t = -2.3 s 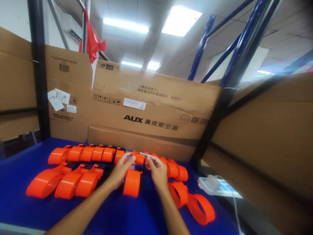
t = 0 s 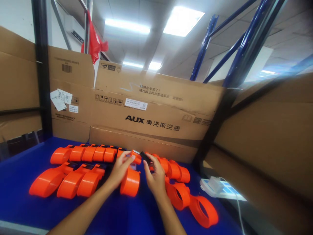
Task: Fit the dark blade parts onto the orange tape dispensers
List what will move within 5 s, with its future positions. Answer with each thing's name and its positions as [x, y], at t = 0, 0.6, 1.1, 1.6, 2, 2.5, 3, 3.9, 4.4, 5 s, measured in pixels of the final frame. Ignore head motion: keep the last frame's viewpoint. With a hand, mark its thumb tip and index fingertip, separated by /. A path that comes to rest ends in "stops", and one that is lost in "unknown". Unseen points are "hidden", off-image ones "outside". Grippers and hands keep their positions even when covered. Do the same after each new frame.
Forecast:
orange tape dispenser: [131, 179] [132, 184] stops
black blade cover: [145, 157] [140, 157] [138, 157] [137, 157] stops
left hand: [134, 156]/[134, 152] [138, 162]/[137, 154] [139, 164]/[137, 156] [138, 163]/[135, 156] stops
right hand: [145, 161]/[146, 153] [144, 163]/[143, 154] [155, 158]/[152, 161] [147, 179]/[147, 185] [146, 184]/[144, 177] [143, 179]/[142, 178] unknown

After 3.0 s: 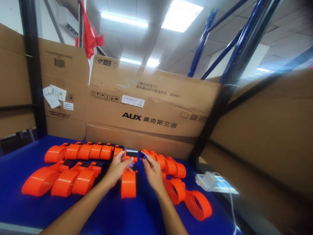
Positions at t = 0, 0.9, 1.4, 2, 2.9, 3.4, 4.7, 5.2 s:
orange tape dispenser: [129, 181] [129, 181] [128, 182] [129, 182] [130, 190] [127, 179] [128, 183] [138, 173]
dark blue plastic side piece: hidden [136, 165] [135, 165] [136, 164] [138, 161] [131, 153] hidden [134, 155]
left hand: [134, 157]/[130, 151] [134, 157]/[130, 151] [135, 158]/[131, 152] [135, 157]/[132, 154] [139, 168]/[139, 153] [130, 151]/[134, 155] unknown

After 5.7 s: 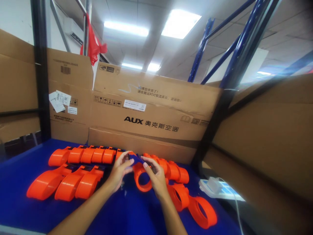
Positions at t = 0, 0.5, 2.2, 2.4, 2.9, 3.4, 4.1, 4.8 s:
orange tape dispenser: [141, 175] [130, 159] [139, 180] [135, 172] [144, 159] [145, 165] [142, 168] [142, 168]
black blade cover: hidden hidden [132, 153] [125, 149] [139, 146] hidden hidden hidden
dark blue plastic side piece: [137, 161] [141, 167] [139, 160] [131, 158] hidden hidden hidden hidden
left hand: [133, 159]/[133, 152] [135, 162]/[132, 148] [135, 159]/[135, 157] [128, 153]/[126, 155] [119, 148]/[123, 152] [119, 149]/[125, 153] [126, 154]/[128, 157] [128, 156]/[129, 158]
right hand: [144, 163]/[143, 157] [137, 172]/[142, 156] [146, 163]/[138, 162] [144, 165]/[140, 156] [144, 162]/[146, 161] [140, 164]/[147, 168] [156, 167]/[154, 155] [153, 171]/[154, 158]

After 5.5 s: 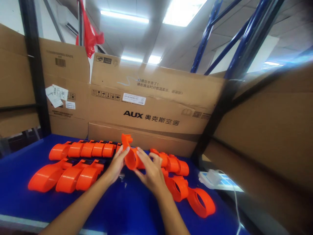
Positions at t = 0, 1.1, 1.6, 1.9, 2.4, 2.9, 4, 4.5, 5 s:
orange tape dispenser: [129, 155] [116, 160] [119, 161] [121, 166] [125, 175] [125, 176] hidden [109, 156] [112, 159]
silver metal blade: hidden hidden hidden [138, 158] [147, 151] [146, 153] hidden [116, 134] [121, 138]
left hand: [129, 147]/[130, 143] [118, 141]/[125, 151] [122, 143]/[126, 153] [124, 144]/[129, 154] [132, 151]/[132, 154] [133, 152]/[134, 156] unknown
right hand: [137, 165]/[138, 150] [130, 174]/[126, 173] [129, 172]/[128, 171] [140, 159]/[139, 154] [150, 154]/[150, 149] [149, 156]/[149, 152] [135, 162]/[132, 155] [123, 173]/[119, 165] [128, 175]/[125, 172]

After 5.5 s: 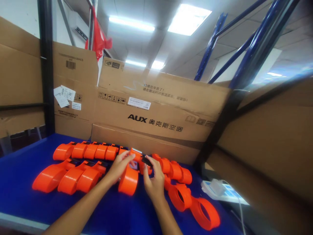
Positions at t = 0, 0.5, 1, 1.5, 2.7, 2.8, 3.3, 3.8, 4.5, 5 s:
orange tape dispenser: [129, 178] [131, 188] [130, 181] [130, 182] [132, 186] stops
black blade cover: [147, 161] [141, 160] [136, 154] [137, 155] [138, 157] [138, 158] [138, 157] stops
dark blue plastic side piece: hidden hidden hidden hidden [150, 161] [148, 160] [147, 164] [144, 163] stops
left hand: [135, 154]/[135, 155] [141, 167]/[142, 161] [137, 161]/[135, 160] [137, 162]/[135, 161] [139, 161]/[138, 158] [140, 163]/[139, 159] [140, 162]/[139, 158] [139, 160]/[138, 157] [137, 159]/[136, 160] [138, 160]/[137, 161]
right hand: [147, 164]/[147, 155] [145, 166]/[142, 158] [157, 169]/[155, 169] [154, 177]/[156, 174] [149, 164]/[147, 156] [148, 164]/[146, 157] [144, 166]/[145, 161] [145, 166]/[144, 163] [146, 168]/[142, 158] [145, 167]/[142, 159]

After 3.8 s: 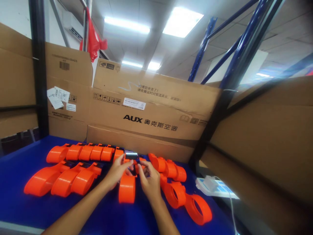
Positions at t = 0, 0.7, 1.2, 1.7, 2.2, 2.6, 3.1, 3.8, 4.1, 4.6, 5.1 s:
orange tape dispenser: [128, 185] [127, 184] [127, 184] [128, 197] [127, 194] [120, 174] [121, 177] [133, 185] [133, 180] [140, 178] [139, 176]
black blade cover: [132, 155] [130, 155] [131, 156] [137, 165] hidden hidden hidden hidden hidden hidden hidden
dark blue plastic side piece: [139, 163] [137, 161] [137, 161] [143, 169] [140, 164] [120, 148] [123, 149] [130, 156] [128, 153] [132, 157] [133, 159]
left hand: [134, 160]/[133, 157] [132, 159]/[131, 160] [132, 159]/[132, 160] [138, 169]/[137, 158] [138, 167]/[142, 160] [119, 146]/[126, 150] [121, 148]/[129, 155] [131, 155]/[136, 156] [128, 153]/[134, 156] [131, 158]/[132, 153] [130, 159]/[131, 151]
right hand: [140, 165]/[139, 162] [141, 167]/[137, 158] [140, 167]/[137, 159] [146, 164]/[140, 156] [140, 165]/[141, 161] [130, 169]/[130, 171] [126, 179]/[127, 176] [142, 162]/[143, 157] [141, 161]/[139, 154] [143, 164]/[142, 156] [141, 165]/[141, 156]

